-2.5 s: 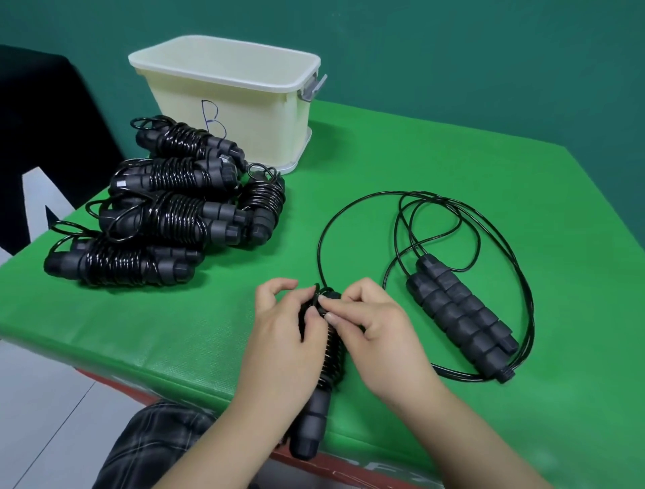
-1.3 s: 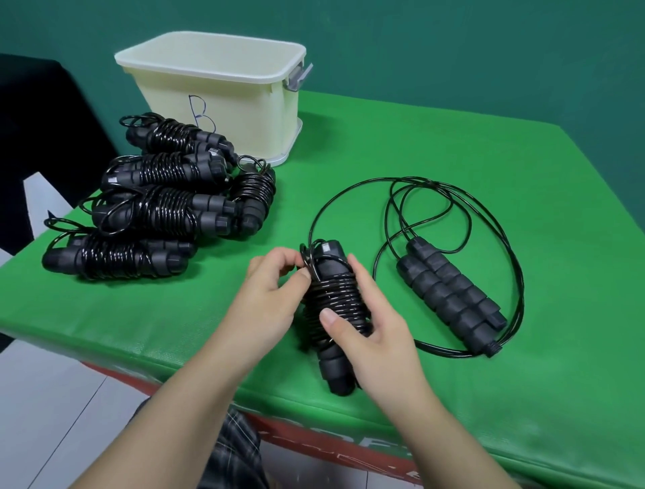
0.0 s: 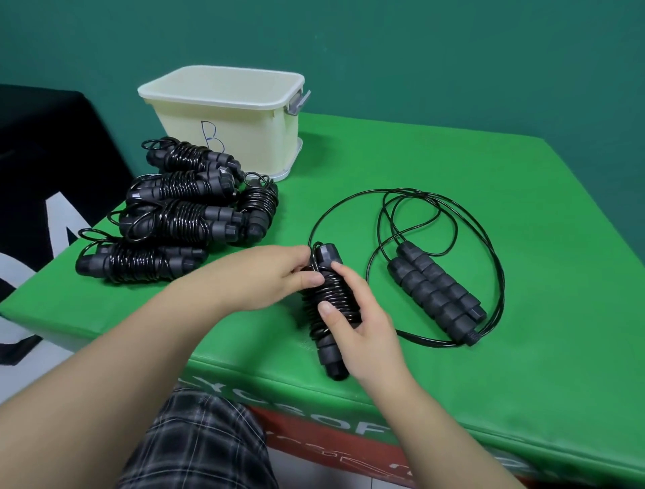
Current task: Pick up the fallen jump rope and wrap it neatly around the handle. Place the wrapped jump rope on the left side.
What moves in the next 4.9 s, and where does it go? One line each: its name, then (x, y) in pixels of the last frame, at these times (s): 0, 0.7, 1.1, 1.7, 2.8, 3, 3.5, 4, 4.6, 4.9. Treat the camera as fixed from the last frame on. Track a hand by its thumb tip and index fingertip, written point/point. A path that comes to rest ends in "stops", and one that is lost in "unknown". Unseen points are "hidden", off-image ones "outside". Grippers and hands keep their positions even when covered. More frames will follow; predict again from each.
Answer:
black jump rope with foam handles: (330, 302) (322, 296) (317, 297) (300, 313) (265, 280) (265, 280) (247, 283) stops
black jump rope with foam handles: (435, 291) (435, 291) (435, 291) (435, 291) (431, 285) (436, 287) (444, 284) (393, 363) (358, 444) (358, 467)
left hand: (323, 276)/(297, 279) (323, 281)/(290, 309) (302, 268)/(276, 301) (291, 272)/(269, 308) (268, 282)/(266, 253) (272, 286)/(270, 259) (320, 297)/(322, 275) (392, 325)/(383, 309) (362, 377)/(337, 321) (342, 360)/(325, 341)
right hand: (318, 307)/(325, 261) (299, 316)/(337, 295) (296, 316)/(334, 288) (291, 337)/(322, 264) (390, 293)/(422, 253) (407, 298)/(457, 263) (426, 315)/(464, 279) (372, 413)/(404, 326) (333, 482)/(382, 407) outside/(392, 433)

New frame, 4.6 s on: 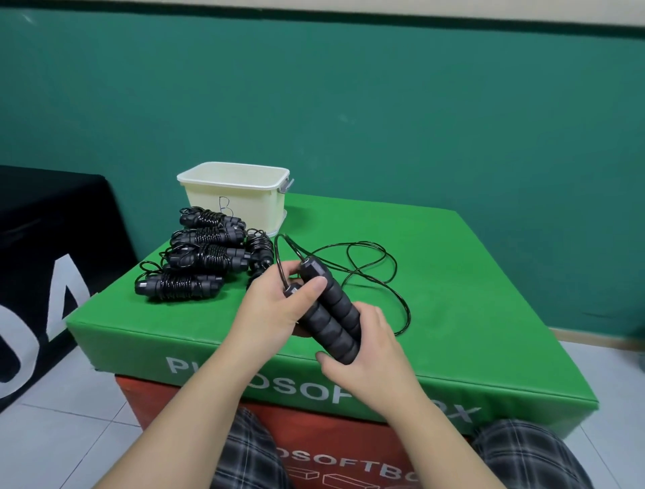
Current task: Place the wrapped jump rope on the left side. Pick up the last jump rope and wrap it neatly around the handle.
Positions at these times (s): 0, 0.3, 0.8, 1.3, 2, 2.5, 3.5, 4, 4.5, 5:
black jump rope with foam handles: (329, 313) (329, 318) (343, 316) (369, 324) (448, 282) (420, 283) (406, 327) (378, 357) (395, 334) (405, 298)
left hand: (329, 280)/(319, 270) (321, 280)/(314, 278) (331, 285)/(317, 274) (350, 302)/(321, 312) (349, 293)/(349, 288) (365, 351)/(391, 299) (343, 266)/(306, 272) (368, 278)/(325, 297) (415, 350)/(405, 387) (396, 363)/(392, 391)
right hand: (319, 354)/(340, 316) (320, 360)/(345, 326) (350, 345)/(359, 308) (388, 348)/(384, 298) (412, 317)/(423, 297) (377, 298)/(388, 301) (396, 354)/(400, 329) (398, 354)/(392, 334) (419, 342)/(423, 329) (410, 319)/(428, 304)

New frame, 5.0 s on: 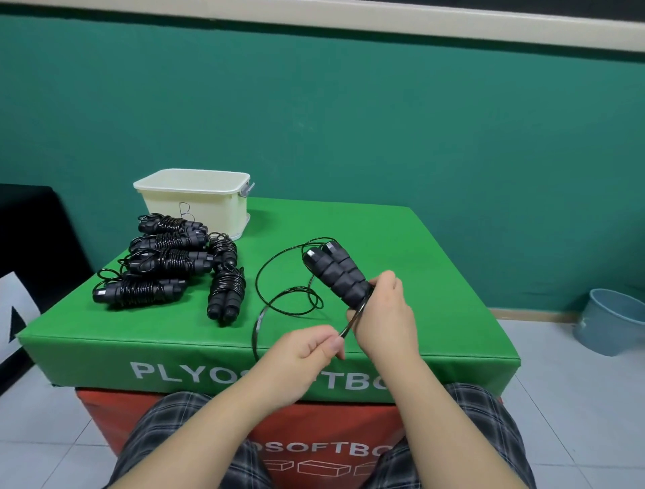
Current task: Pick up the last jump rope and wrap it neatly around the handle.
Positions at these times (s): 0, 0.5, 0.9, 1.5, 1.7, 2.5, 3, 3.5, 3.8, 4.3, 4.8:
black jump rope with foam handles: (345, 279) (338, 274) (333, 280) (322, 290) (312, 285) (317, 284) (307, 280) (329, 274) (341, 261) (325, 272) (316, 277)
left hand: (342, 337)/(339, 360) (326, 317)/(323, 333) (323, 310)/(329, 325) (308, 308)/(318, 319) (305, 299)/(311, 308) (308, 295)/(313, 316) (306, 297)/(302, 312) (314, 301)/(330, 300) (321, 299)/(337, 290) (320, 284)/(321, 293) (316, 293)/(315, 306)
right hand: (358, 302)/(372, 287) (331, 313)/(349, 289) (315, 322)/(325, 307) (319, 299)/(326, 278) (303, 325)/(322, 273) (337, 289)/(337, 281) (343, 289)/(331, 275) (326, 298)/(355, 256) (339, 282)/(362, 252) (344, 278)/(350, 261) (301, 325)/(342, 253)

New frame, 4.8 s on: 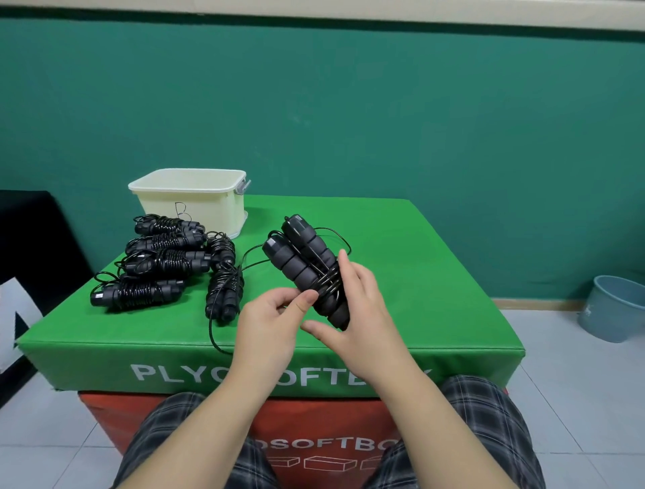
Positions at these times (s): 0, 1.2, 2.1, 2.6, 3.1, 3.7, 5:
black jump rope with foam handles: (312, 272) (315, 271) (333, 251) (319, 267) (310, 279) (305, 280) (300, 288)
left hand: (313, 289)/(312, 302) (313, 283)/(309, 285) (297, 281)/(312, 277) (300, 281)/(313, 276) (298, 285)/(296, 285) (317, 289)/(305, 274) (291, 280)/(277, 310)
right hand: (298, 321)/(338, 247) (346, 273)/(341, 252) (339, 273)/(344, 249) (345, 279)/(323, 276) (340, 277)/(338, 251) (306, 333)/(326, 250) (307, 304)/(318, 272)

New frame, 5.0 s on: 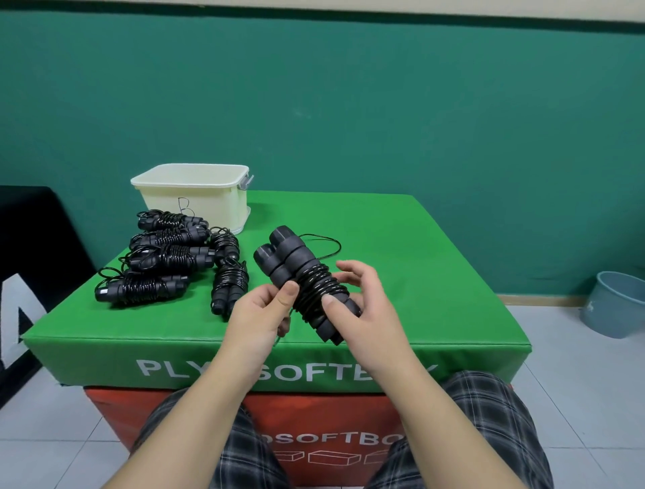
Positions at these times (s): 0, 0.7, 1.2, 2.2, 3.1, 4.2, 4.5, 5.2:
black jump rope with foam handles: (308, 283) (308, 289) (329, 272) (305, 280) (325, 284) (314, 290) (307, 287) (320, 283)
left hand: (300, 275)/(285, 306) (301, 283)/(281, 313) (297, 287)/(308, 281) (288, 273)/(295, 304) (314, 299)/(303, 316) (296, 292)/(314, 300) (291, 283)/(290, 313) (300, 291)/(296, 308)
right hand: (316, 299)/(327, 267) (295, 325)/(328, 260) (314, 301)/(338, 270) (325, 290)/(314, 268) (326, 320)/(330, 256) (315, 311)/(313, 270) (324, 293)/(315, 269) (312, 320)/(340, 254)

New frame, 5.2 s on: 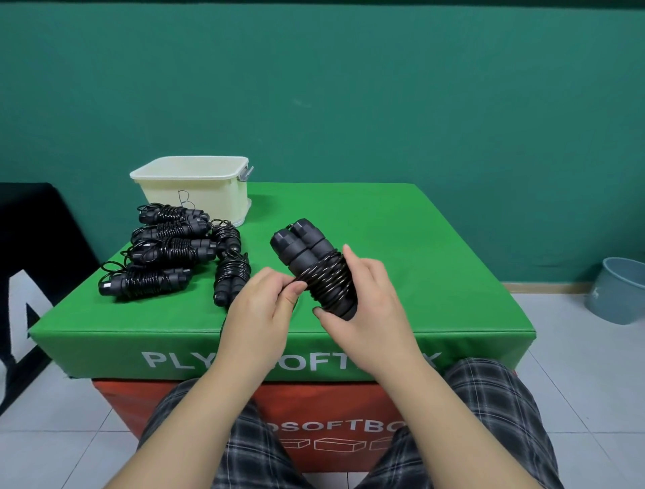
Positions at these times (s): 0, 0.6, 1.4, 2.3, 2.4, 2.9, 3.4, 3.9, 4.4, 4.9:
black jump rope with foam handles: (321, 272) (303, 278) (313, 283) (324, 284) (321, 286) (315, 285) (317, 286) (335, 287) (326, 288) (312, 291)
left hand: (301, 280)/(297, 297) (278, 276)/(296, 285) (303, 275)/(291, 307) (289, 277)/(302, 276) (299, 269)/(315, 276) (291, 274)/(296, 278) (306, 279)/(295, 294) (303, 289)/(317, 285) (299, 273)/(299, 277) (280, 273)/(287, 286)
right hand: (314, 309)/(341, 242) (312, 305)/(315, 273) (296, 323)/(325, 242) (317, 299)/(320, 261) (315, 300)/(318, 260) (332, 277)/(320, 247) (300, 328)/(327, 245) (331, 315)/(332, 254) (328, 314)/(321, 260) (317, 297)/(306, 250)

